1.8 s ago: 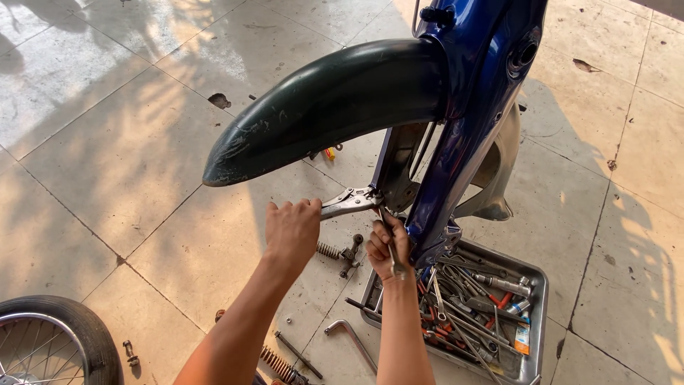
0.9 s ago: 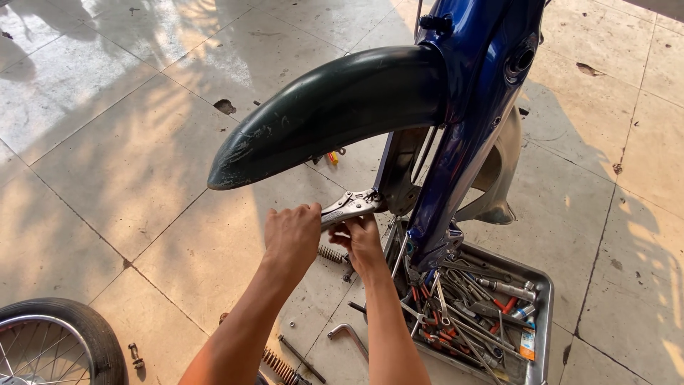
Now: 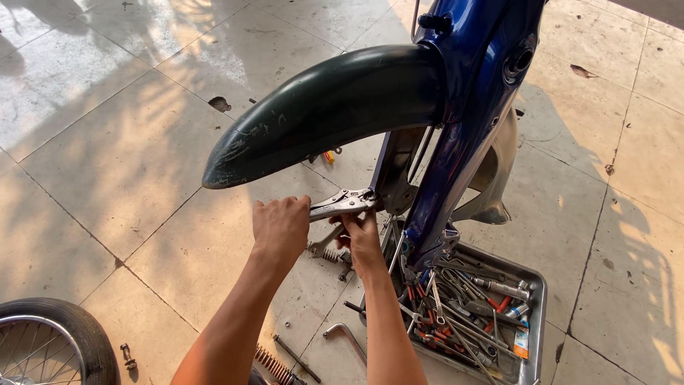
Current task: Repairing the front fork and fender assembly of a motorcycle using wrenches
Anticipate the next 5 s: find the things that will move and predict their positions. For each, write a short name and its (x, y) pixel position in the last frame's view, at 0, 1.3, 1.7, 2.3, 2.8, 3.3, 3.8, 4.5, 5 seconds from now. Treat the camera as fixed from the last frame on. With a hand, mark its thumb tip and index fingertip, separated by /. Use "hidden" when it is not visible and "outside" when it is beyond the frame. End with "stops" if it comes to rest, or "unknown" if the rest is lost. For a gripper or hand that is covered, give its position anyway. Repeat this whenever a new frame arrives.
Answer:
steel combination wrench: (335, 234) (350, 237) (353, 238) hidden hidden (320, 355) stops
small silver nut: (286, 324) (286, 324) (286, 324) (286, 324) (321, 277) (363, 220) (369, 205) hidden hidden
left hand: (289, 223)/(300, 217) (309, 205)/(318, 204) (311, 207)/(318, 205) (321, 209)/(318, 206) (318, 207)/(322, 197) (312, 214)/(321, 197) stops
right hand: (344, 212)/(350, 205) (378, 201)/(372, 209) (378, 200)/(374, 212) (300, 324)/(313, 311) (298, 331)/(296, 328) (372, 226)/(371, 228) (374, 208)/(376, 202) stops

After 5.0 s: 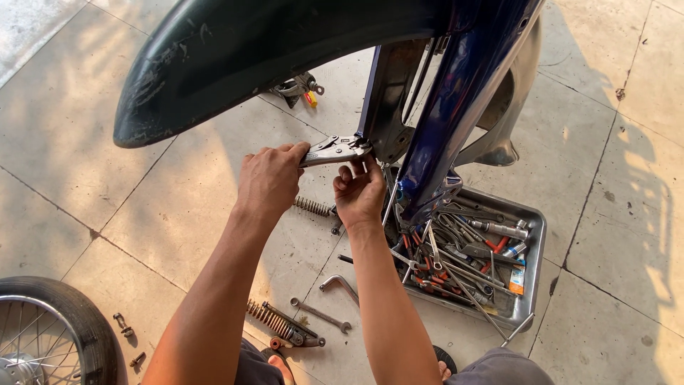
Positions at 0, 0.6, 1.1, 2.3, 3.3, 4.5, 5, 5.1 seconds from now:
silver locking pliers: (317, 153) (318, 151) (321, 151) (339, 170) (338, 173) (315, 155) (341, 179) (342, 179)
steel combination wrench: (321, 315) (321, 315) (320, 315) hidden hidden (378, 206) (322, 174) (315, 173)
left hand: (298, 172)/(304, 155) (298, 171)/(303, 155) (297, 161)/(301, 159) (324, 199)/(318, 183) (312, 199)/(313, 186) (277, 170)/(296, 155) (313, 210)/(317, 195) (315, 210)/(319, 198)
right hand: (369, 156)/(366, 155) (374, 148)/(363, 160) (309, 303)/(310, 306) (351, 155)/(341, 153) (339, 163)/(333, 158) (374, 166)/(364, 171) (343, 164)/(339, 157) (343, 164)/(336, 158)

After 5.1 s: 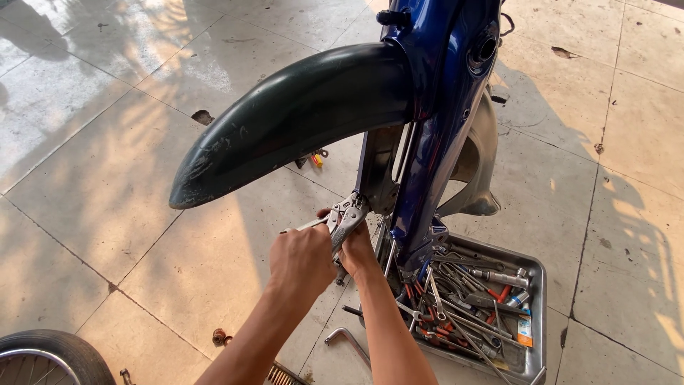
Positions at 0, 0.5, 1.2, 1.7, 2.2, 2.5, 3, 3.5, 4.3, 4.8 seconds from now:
silver locking pliers: (339, 227) (319, 208) (326, 221) (316, 209) (331, 224) (319, 215) (315, 207) (334, 222) (322, 213) (325, 214)
steel combination wrench: (314, 222) (351, 249) (312, 215) (359, 251) (313, 216) (322, 228) (339, 248) (309, 223) (343, 245) (357, 248)
left hand: (315, 255)/(319, 245) (287, 226)/(295, 221) (298, 243)/(302, 233) (284, 224)/(294, 219) (307, 254)/(308, 243) (285, 240)/(291, 231) (292, 223)/(302, 210) (316, 247)/(316, 224) (298, 232)/(308, 218) (298, 235)/(310, 224)
right hand: (339, 214)/(334, 209) (354, 216)/(342, 219) (344, 205)/(337, 201) (359, 213)/(343, 219) (339, 208)/(336, 199) (344, 213)/(335, 211) (348, 216)/(338, 216) (337, 213)/(334, 205) (355, 215)/(346, 219) (361, 224)/(353, 216)

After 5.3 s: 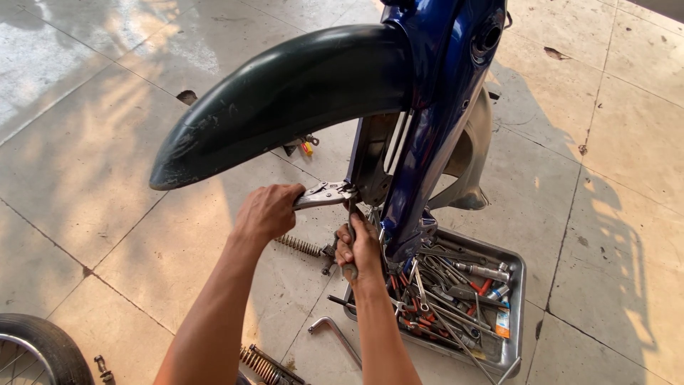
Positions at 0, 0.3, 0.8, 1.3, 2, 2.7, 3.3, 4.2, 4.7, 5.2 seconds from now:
steel combination wrench: (351, 241) (351, 239) (347, 238) (339, 238) (327, 254) (332, 291) (329, 285) (323, 290) (318, 287) (325, 241)
left hand: (283, 211)/(295, 202) (279, 212)/(293, 200) (275, 208)/(295, 196) (276, 208)/(292, 201) (274, 201)/(286, 194) (351, 262)/(346, 285) (343, 287)/(337, 286) (341, 279)/(333, 295) (340, 282)/(330, 284) (326, 242)/(328, 239)
right hand: (356, 219)/(347, 216) (353, 215)/(349, 216) (352, 217)/(345, 214) (348, 211)/(348, 221) (330, 230)/(318, 237) (328, 310)/(319, 298) (428, 326)/(425, 316) (426, 335)/(429, 315) (425, 317)/(423, 315) (380, 285)/(373, 291)

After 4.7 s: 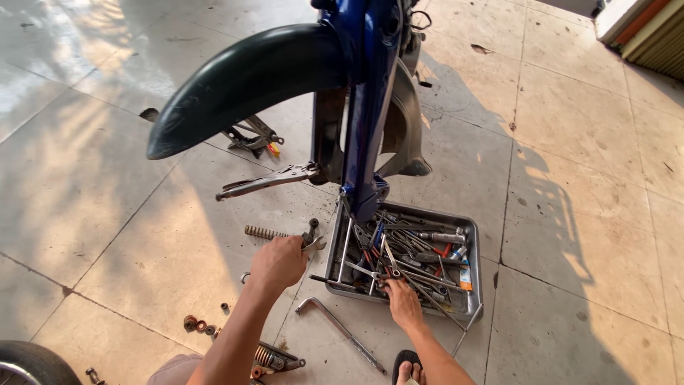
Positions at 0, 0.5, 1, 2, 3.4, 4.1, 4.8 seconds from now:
steel combination wrench: (284, 260) (289, 226) (301, 211) (296, 194) (307, 201) stops
steel combination wrench: hidden (336, 257) (305, 237) (313, 234) hidden hidden hidden
left hand: (303, 253)/(295, 257) (290, 225)/(292, 225) (308, 212)/(306, 221) (296, 194)/(295, 215) (309, 191)/(311, 188) stops
right hand: (387, 287)/(386, 287) (341, 256)/(335, 262) (304, 231)/(293, 232) (309, 252)/(306, 245) (288, 215)/(286, 219) (279, 228)/(279, 223) (295, 224)/(303, 220)

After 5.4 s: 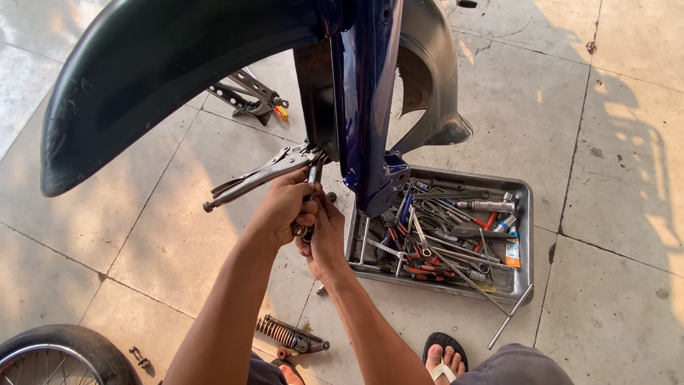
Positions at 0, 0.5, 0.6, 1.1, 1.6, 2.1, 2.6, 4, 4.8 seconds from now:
silver locking pliers: (264, 174) (264, 174) (264, 174) (264, 174) (264, 174) (264, 174) (264, 174) (274, 165) (270, 163)
steel combination wrench: (318, 195) (319, 195) (320, 195) (341, 224) (376, 261) (373, 260) (370, 260) hidden hidden
left hand: (313, 185)/(315, 167) (303, 185)/(310, 163) (303, 185)/(311, 164) (299, 195)/(309, 183) (304, 188)/(312, 203) (297, 184)/(307, 206) (304, 190)/(312, 208) (248, 182)/(251, 174) (240, 185)/(245, 176)
right hand: (317, 197)/(306, 193) (320, 198)/(312, 185) (320, 198)/(313, 185) (335, 236)/(334, 231) (375, 271)/(376, 268) (371, 272)/(370, 272) (369, 272)/(366, 271) (302, 205)/(294, 206) (299, 205)/(321, 228)

